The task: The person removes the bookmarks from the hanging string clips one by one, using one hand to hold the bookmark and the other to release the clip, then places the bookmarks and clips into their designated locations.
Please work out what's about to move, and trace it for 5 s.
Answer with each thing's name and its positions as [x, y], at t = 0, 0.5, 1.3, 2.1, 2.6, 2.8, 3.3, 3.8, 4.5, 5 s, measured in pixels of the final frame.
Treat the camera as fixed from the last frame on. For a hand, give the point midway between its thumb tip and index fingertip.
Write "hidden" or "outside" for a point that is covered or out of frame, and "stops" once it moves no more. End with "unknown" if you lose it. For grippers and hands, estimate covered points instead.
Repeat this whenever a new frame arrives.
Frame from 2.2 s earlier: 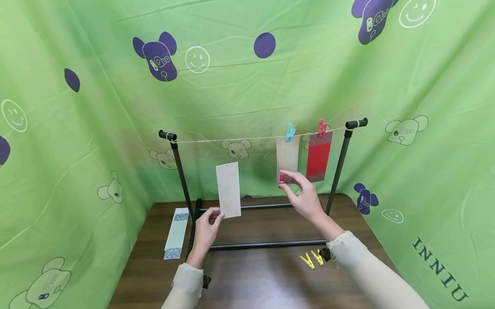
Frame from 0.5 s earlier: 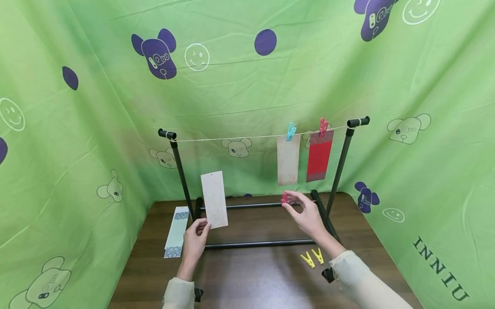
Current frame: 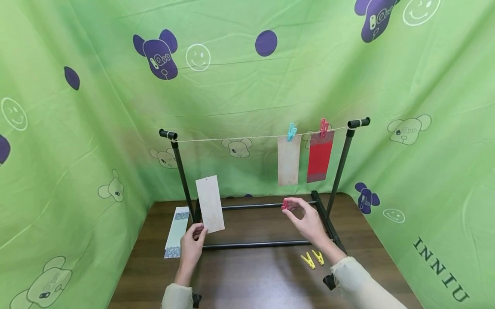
cream paper bookmark: [210, 203] [204, 208] [198, 215] [185, 217] [177, 216] [175, 216] [171, 218] [170, 219] [171, 222] [173, 224]
red clothespin: [285, 205] [288, 212] [290, 222] [289, 233] [288, 240] [290, 242] [291, 247] [293, 250] stops
left hand: [219, 227] [214, 232] [206, 237] [194, 240] [187, 240] [184, 240] [178, 241] [176, 242] stops
right hand: [297, 206] [299, 214] [301, 223] [300, 235] [300, 242] [300, 243] [302, 249] [304, 251] stops

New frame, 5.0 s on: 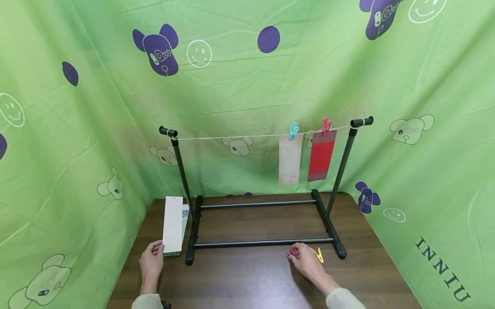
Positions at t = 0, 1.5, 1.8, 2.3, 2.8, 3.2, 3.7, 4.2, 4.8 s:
cream paper bookmark: [173, 224] [176, 235] [176, 236] [175, 235] [173, 239] stops
left hand: [175, 244] [176, 251] [175, 253] [174, 253] [174, 252] [181, 238] [197, 225] [214, 219] [231, 211]
right hand: [304, 253] [304, 257] [304, 255] [304, 256] [305, 252] [308, 242] [309, 228] [310, 217] [311, 206]

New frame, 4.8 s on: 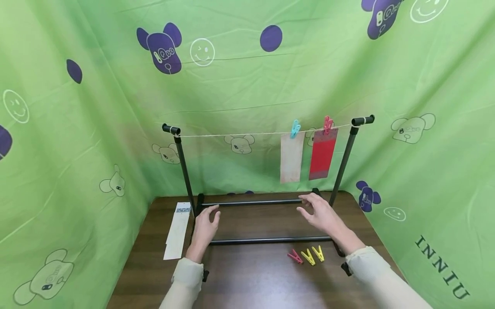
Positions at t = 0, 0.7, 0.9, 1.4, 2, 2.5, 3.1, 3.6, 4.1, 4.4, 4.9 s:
left hand: [233, 208] [252, 196] [257, 194] [268, 193] [278, 188] [287, 186] [293, 183] [297, 182] stops
right hand: [312, 204] [313, 191] [314, 188] [315, 180] [314, 172] [312, 166] [313, 156] [313, 152] [316, 143] [317, 138] [315, 131]

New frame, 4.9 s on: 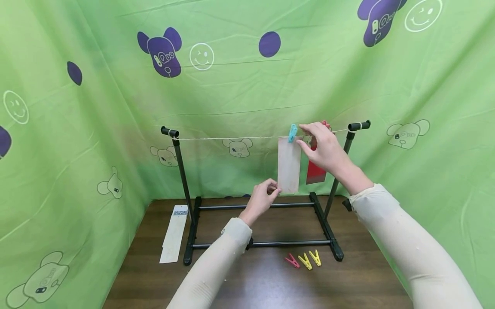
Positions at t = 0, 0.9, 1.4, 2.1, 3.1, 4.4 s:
pinkish beige paper bookmark: [289, 165] [289, 166] [288, 166] [289, 165] [281, 167] [267, 173]
turquoise clothespin: [292, 133] [292, 134] [292, 135] [293, 135] [295, 131] [292, 150]
left hand: [293, 189] [293, 190] [294, 190] [292, 189] [285, 189] [273, 195]
right hand: [312, 135] [306, 127] [307, 130] [308, 132] [312, 130] [307, 150]

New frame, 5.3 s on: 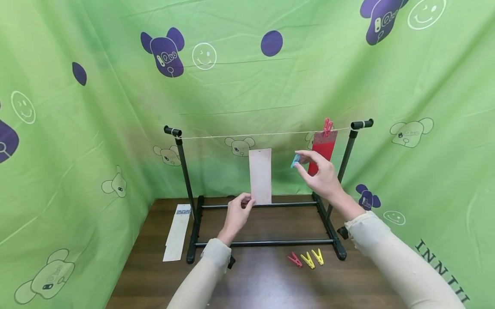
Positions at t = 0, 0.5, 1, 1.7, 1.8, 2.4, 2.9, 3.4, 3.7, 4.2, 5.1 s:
pinkish beige paper bookmark: [261, 176] [254, 178] [246, 180] [239, 183] [237, 183] [232, 189] [227, 193] [222, 197] [220, 199] [214, 202] [204, 211]
turquoise clothespin: [295, 160] [297, 166] [296, 171] [295, 179] [294, 181] [293, 190] [293, 197] [294, 202] [294, 205] [297, 211] [305, 221]
left hand: [267, 199] [262, 201] [255, 203] [247, 205] [246, 206] [240, 211] [235, 215] [230, 219] [227, 221] [222, 224] [211, 232]
right hand: [309, 160] [310, 165] [310, 173] [308, 181] [307, 183] [306, 190] [306, 197] [306, 202] [306, 206] [310, 212] [318, 223]

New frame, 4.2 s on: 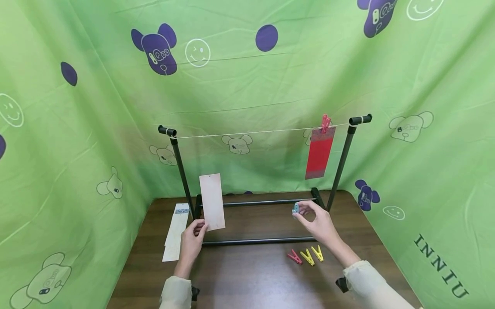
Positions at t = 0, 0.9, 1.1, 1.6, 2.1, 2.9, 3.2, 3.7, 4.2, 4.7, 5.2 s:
pinkish beige paper bookmark: [212, 202] [202, 210] [200, 212] [193, 213] [183, 214] [170, 214] [171, 216] [173, 220] [171, 224] [171, 227] [171, 231]
turquoise clothespin: [295, 209] [304, 218] [309, 222] [314, 227] [314, 234] [318, 243] [319, 248] [321, 252] [323, 256] [322, 259] [323, 262]
left hand: [221, 224] [210, 232] [207, 233] [201, 235] [193, 235] [180, 237] [180, 238] [177, 240] [175, 243] [174, 246] [173, 249]
right hand: [308, 210] [317, 221] [320, 223] [326, 229] [326, 235] [330, 245] [330, 249] [331, 253] [333, 258] [333, 260] [333, 264]

